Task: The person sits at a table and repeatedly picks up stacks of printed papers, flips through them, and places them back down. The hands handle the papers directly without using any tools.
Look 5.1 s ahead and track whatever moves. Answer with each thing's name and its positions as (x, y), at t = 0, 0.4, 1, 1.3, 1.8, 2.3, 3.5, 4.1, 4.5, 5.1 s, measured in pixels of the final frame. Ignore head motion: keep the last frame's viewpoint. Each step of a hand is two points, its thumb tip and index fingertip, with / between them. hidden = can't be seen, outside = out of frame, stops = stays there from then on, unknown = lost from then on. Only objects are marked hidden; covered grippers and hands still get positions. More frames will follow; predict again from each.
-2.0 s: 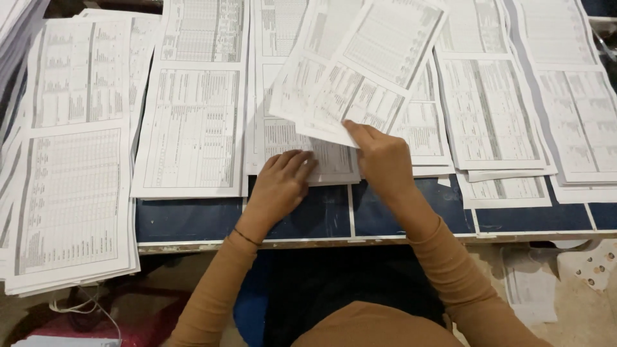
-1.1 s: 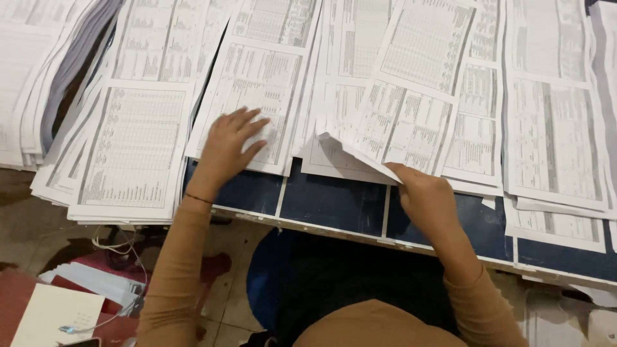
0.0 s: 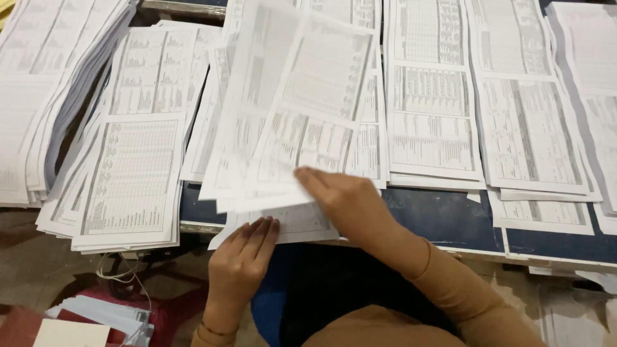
bunch of printed forms: (299, 114) (280, 141) (378, 196) (374, 179) (399, 159) (405, 193) (385, 223) (409, 178) (413, 180) (353, 176)
left hand: (271, 231)/(275, 224) (326, 268)/(335, 259) (224, 180)/(235, 192) (223, 142)/(247, 151) (242, 122)/(240, 146) (260, 205)/(252, 197) (279, 194)/(275, 188) (271, 215)/(267, 198) (268, 208)/(253, 196) (237, 178)/(234, 188)
right hand: (319, 189)/(301, 171) (329, 224)/(316, 209) (526, 219)/(537, 195) (552, 194)/(520, 184) (551, 198)/(575, 173) (565, 234)/(579, 229) (528, 207)/(520, 201) (564, 242)/(590, 222) (554, 239)/(570, 238) (509, 190)/(500, 182)

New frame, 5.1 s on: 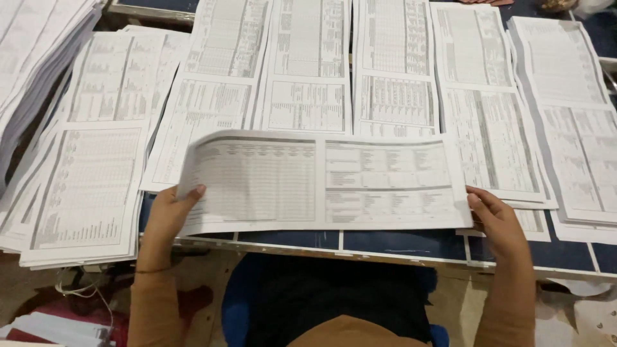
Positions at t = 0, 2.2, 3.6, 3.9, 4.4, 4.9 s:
bunch of printed forms: (323, 183) (117, 118) stops
bunch of printed forms: hidden (585, 115) (583, 134) (543, 170) (508, 151) (511, 129)
left hand: (201, 186)/(199, 196) (108, 150)/(108, 138) (494, 216)/(506, 214) (503, 229)/(505, 230) (414, 168)/(418, 149) (397, 180)/(401, 165)
right hand: (470, 197)/(464, 189) outside/(616, 211) (539, 190)/(537, 187) (523, 235)/(517, 230) (560, 232)/(559, 236) (575, 171)/(587, 163)

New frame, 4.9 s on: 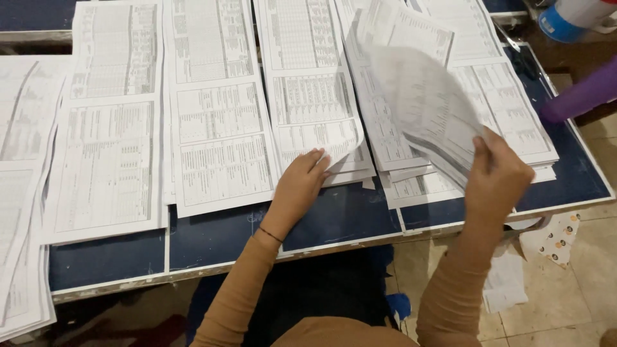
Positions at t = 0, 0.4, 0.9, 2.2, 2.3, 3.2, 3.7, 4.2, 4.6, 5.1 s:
bunch of printed forms: (424, 101) (368, 80) (343, 97) (347, 95) (348, 86) (361, 89) (361, 89) (361, 91) (355, 69) (270, 110)
left hand: (327, 173)/(327, 158) (328, 186)/(332, 180) (330, 187)/(339, 183) (217, 193)/(225, 182) (215, 193)/(223, 184) (223, 220)/(224, 195) (217, 202)/(222, 196) (218, 202)/(211, 205) (212, 211)/(216, 200) (227, 212)/(235, 208)
right hand: (474, 136)/(482, 126) (361, 148)/(347, 139) (353, 193)/(337, 182) (367, 164)/(364, 160) (378, 146)/(379, 142) (349, 165)/(343, 158) (350, 164)/(345, 159) (347, 165)/(345, 159) (342, 133)/(337, 123) (271, 200)/(253, 191)

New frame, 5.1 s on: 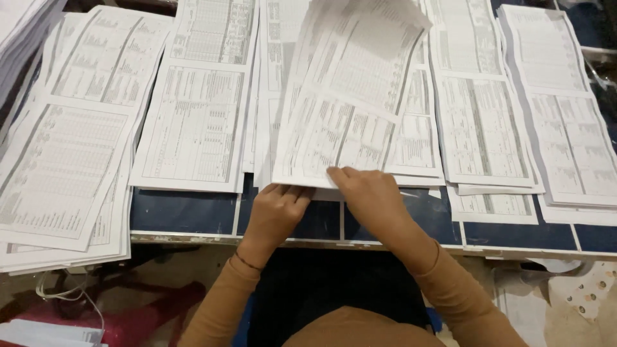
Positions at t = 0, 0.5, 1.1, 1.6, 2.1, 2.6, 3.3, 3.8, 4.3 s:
bunch of printed forms: (352, 101) (334, 103) (361, 95) (262, 124) (241, 125) (323, 211) (379, 221) (401, 174) (389, 194)
left hand: (307, 189)/(316, 187) (249, 181)/(250, 167) (182, 198)/(178, 195) (254, 248)/(261, 235) (283, 240)/(287, 233) (251, 300)/(256, 280) (257, 205)/(250, 200) (235, 218)/(220, 212) (253, 214)/(246, 207)
right hand: (349, 186)/(334, 174) (350, 191)/(333, 182) (410, 129)/(415, 122) (283, 217)/(262, 200) (293, 224)/(285, 210) (477, 234)/(443, 227) (553, 207)/(497, 200) (563, 232)/(610, 194) (537, 232)/(552, 231)

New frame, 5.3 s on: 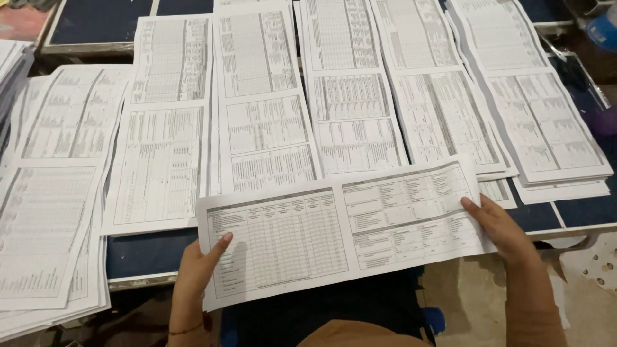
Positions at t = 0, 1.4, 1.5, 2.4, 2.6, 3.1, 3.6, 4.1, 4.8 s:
bunch of printed forms: (342, 231) (336, 200) (324, 197) (6, 199) outside (162, 90) stops
bunch of printed forms: hidden hidden hidden hidden hidden hidden (525, 79) (530, 101) (487, 97)
left hand: (230, 234)/(229, 231) (196, 239)/(200, 228) (186, 234)/(189, 226) (38, 279)/(35, 282) (31, 276)/(29, 278) (14, 299)/outside (402, 181)/(412, 170) (444, 187)/(461, 172) (453, 190)/(456, 187)
right hand: (461, 200)/(452, 196) (464, 191)/(462, 175) (453, 181)/(449, 174) (426, 178)/(420, 169) (426, 178)/(421, 170) (449, 181)/(446, 175) (557, 195)/(551, 163) (568, 178)/(568, 178) (491, 189)/(487, 185)

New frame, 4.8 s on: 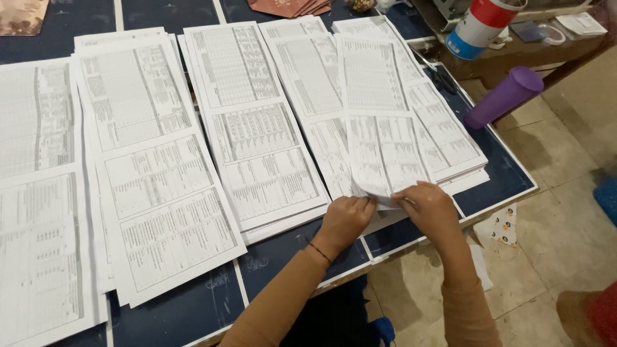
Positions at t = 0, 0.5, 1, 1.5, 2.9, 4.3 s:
bunch of printed forms: (378, 116) (368, 121) (366, 126) (361, 128) (348, 121) (287, 143)
left hand: (369, 206)/(371, 203) (318, 195)/(317, 168) (302, 226)/(297, 205) (285, 244)/(288, 213) (295, 236)/(272, 223) (204, 288)/(180, 250)
right hand: (399, 200)/(396, 197) (399, 207)/(390, 198) (403, 201)/(397, 196) (390, 195)/(390, 190) (385, 172)/(382, 165) (333, 184)/(335, 178)

